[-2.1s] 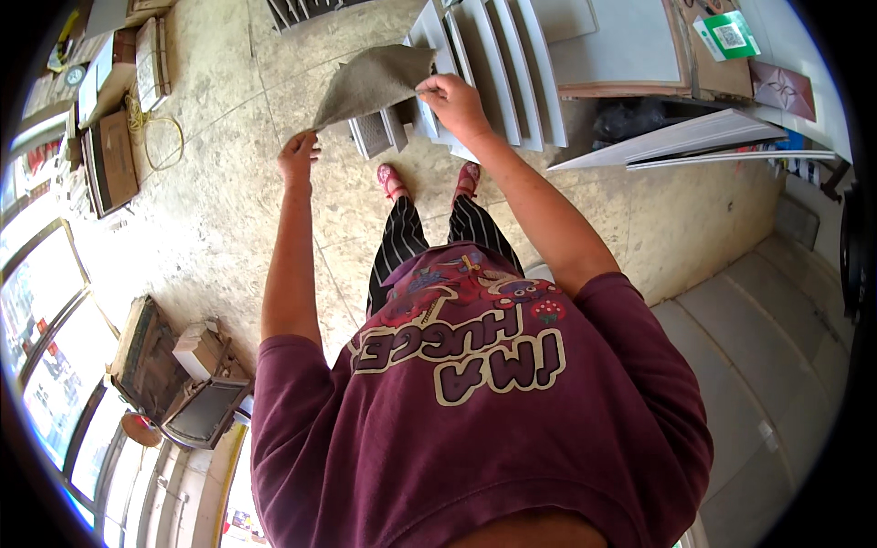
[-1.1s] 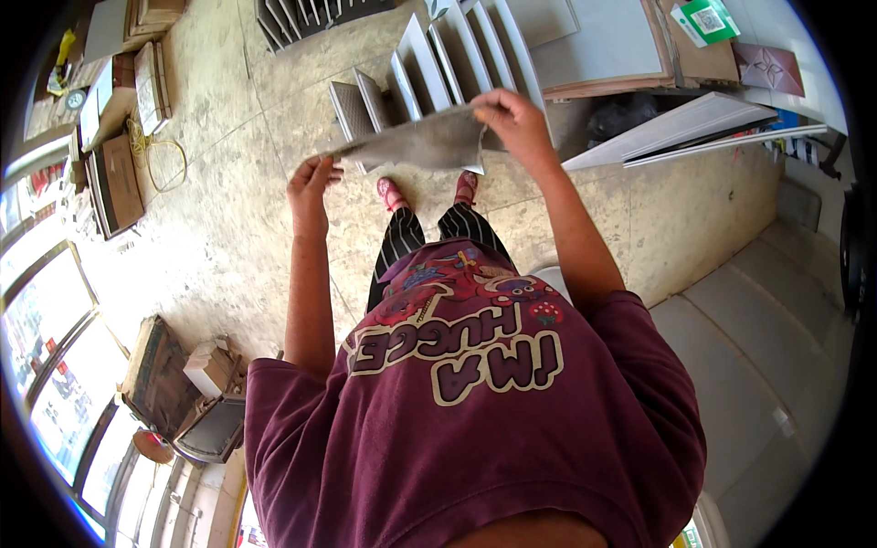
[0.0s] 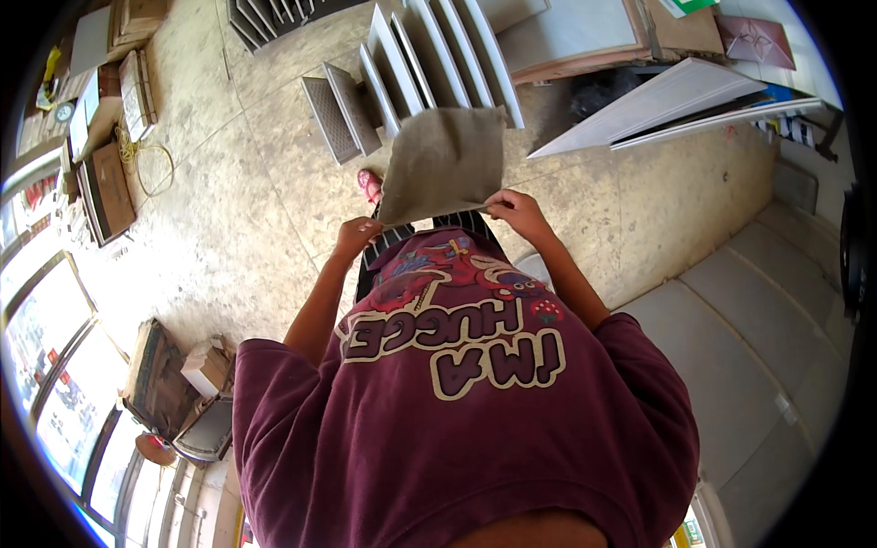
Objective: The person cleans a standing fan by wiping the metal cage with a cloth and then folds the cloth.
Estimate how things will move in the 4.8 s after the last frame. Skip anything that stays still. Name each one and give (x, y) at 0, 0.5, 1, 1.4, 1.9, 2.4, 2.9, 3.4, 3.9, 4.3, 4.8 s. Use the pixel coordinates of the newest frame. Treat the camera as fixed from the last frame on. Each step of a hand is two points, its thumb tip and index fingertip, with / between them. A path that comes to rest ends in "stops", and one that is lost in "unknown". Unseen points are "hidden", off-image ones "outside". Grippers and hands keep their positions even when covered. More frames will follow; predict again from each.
gray-brown cleaning cloth: (443, 164) (364, 161) (292, 75) (356, 132) (382, 209) (379, 48) (455, 72) (444, 163) (348, 153) (294, 91) (368, 165)
left hand: (379, 225)/(379, 226) (289, 187)/(294, 184) (237, 139)/(239, 134) (321, 184)/(325, 183) (334, 221)/(337, 221) (304, 113)/(308, 106) (413, 132)/(415, 131) (375, 226)/(376, 227) (278, 184)/(283, 181) (229, 145)/(232, 139) (331, 212)/(334, 210)
right hand: (491, 207)/(489, 204) (404, 141)/(401, 136) (346, 68)/(346, 61) (395, 146)/(396, 144) (424, 190)/(425, 183) (475, 42)/(475, 33) (522, 112)/(523, 106) (484, 205)/(482, 201) (391, 135)/(389, 131) (344, 78)/(344, 69) (410, 169)/(410, 167)

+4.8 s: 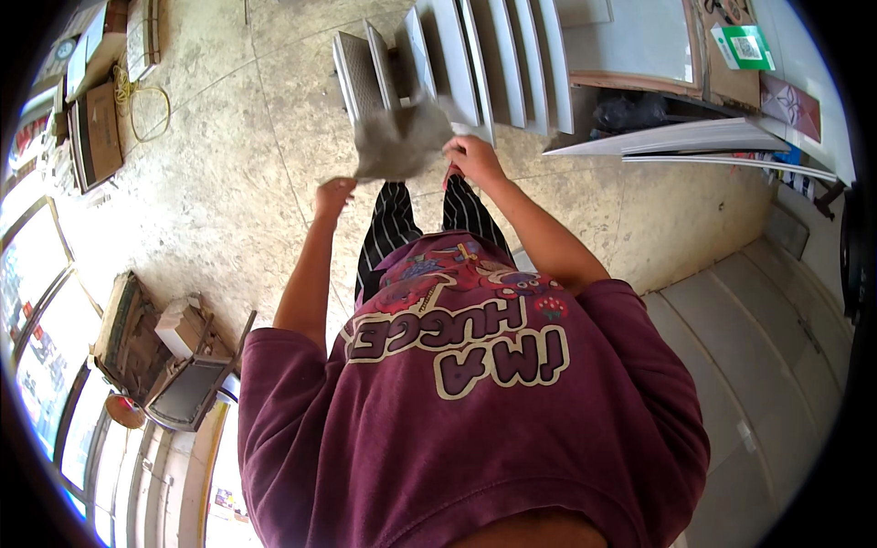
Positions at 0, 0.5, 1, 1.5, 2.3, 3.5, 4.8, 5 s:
gray-brown cleaning cloth: (401, 140) (420, 153) (507, 15) (499, 127) (391, 97) (419, 153) (477, 152) (452, 169)
left hand: (351, 182)/(353, 181) (321, 149)/(324, 145) (409, 65)/(410, 59) (427, 182)/(424, 183) (294, 102)/(297, 98) (322, 144)/(325, 142) (395, 201)/(393, 201) (365, 203)/(365, 202)
right hand: (450, 152)/(449, 150) (484, 126)/(486, 118) (587, 64)/(589, 58) (548, 189)/(547, 184) (462, 74)/(459, 68) (476, 122)/(477, 114) (516, 212)/(514, 208) (493, 207)/(490, 202)

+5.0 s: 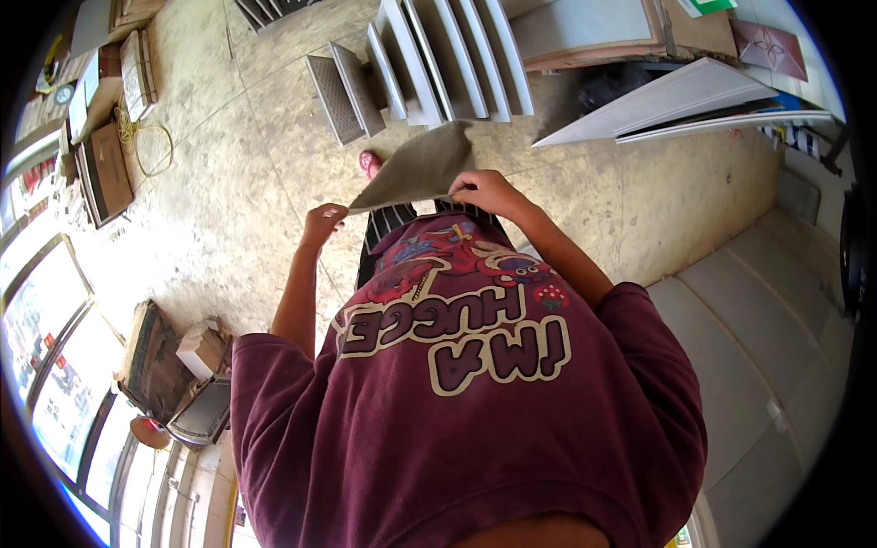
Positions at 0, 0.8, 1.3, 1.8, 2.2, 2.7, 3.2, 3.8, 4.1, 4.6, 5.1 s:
gray-brown cleaning cloth: (418, 167) (324, 68) (377, 151) (380, 154) (389, 16) (473, 80) (438, 159) (332, 97) (308, 60) (392, 144) (399, 164)
left hand: (344, 210)/(346, 209) (265, 122)/(267, 117) (337, 188)/(338, 188) (300, 158)/(303, 156) (311, 88)/(313, 82) (417, 146)/(415, 144) (364, 207)/(365, 207) (240, 128)/(243, 122) (244, 112)/(246, 107) (344, 189)/(345, 189) (331, 181)/(332, 179)
right hand: (457, 197)/(455, 193) (376, 70)/(377, 64) (420, 156)/(421, 153) (430, 126)/(432, 120) (485, 13)/(487, 4) (537, 134)/(538, 128) (485, 198)/(482, 194) (391, 65)/(389, 58) (374, 49)/(375, 43) (438, 149)/(437, 146) (455, 150)/(454, 146)

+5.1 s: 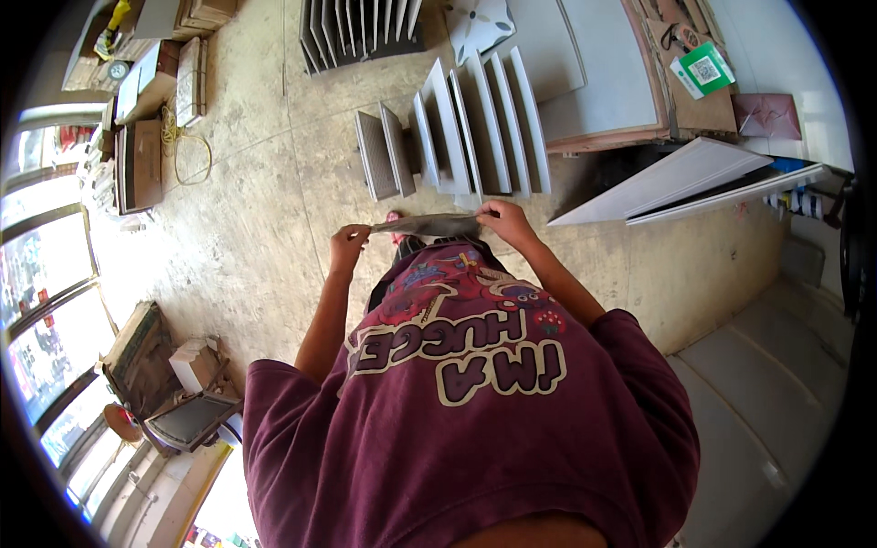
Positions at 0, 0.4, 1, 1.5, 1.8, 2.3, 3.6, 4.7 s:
gray-brown cleaning cloth: (429, 225) (427, 199) (448, 212) (451, 217) (449, 227) (456, 227) (382, 284) (366, 305)
left hand: (366, 229)/(367, 228) (365, 219)/(365, 217) (378, 214)/(377, 210) (380, 222)/(380, 219) (388, 227)/(390, 225) (395, 230)/(397, 227) (336, 302)/(340, 300) (319, 321)/(320, 318)
right hand: (479, 218)/(479, 215) (493, 208)/(492, 202) (517, 201)/(516, 193) (518, 204)/(516, 197) (520, 208)/(519, 203) (524, 210)/(523, 205) (449, 252)/(448, 247) (420, 276)/(418, 269)

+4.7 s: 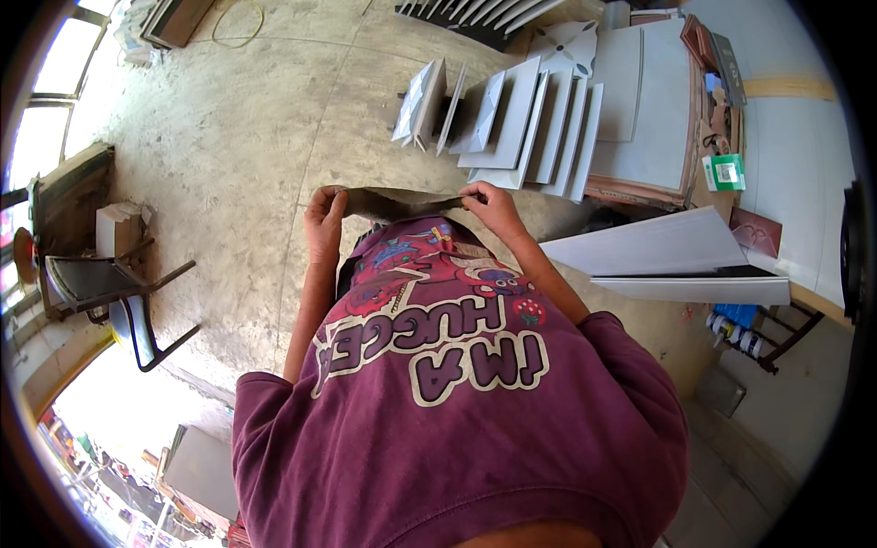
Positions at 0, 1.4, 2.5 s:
gray-brown cleaning cloth: (400, 203) (286, 223) (170, 213)
left hand: (342, 194)/(343, 191) (246, 250)/(247, 245) (153, 264)/(162, 255)
right hand: (465, 202)/(464, 196) (345, 191)/(339, 182) (173, 160)/(181, 157)

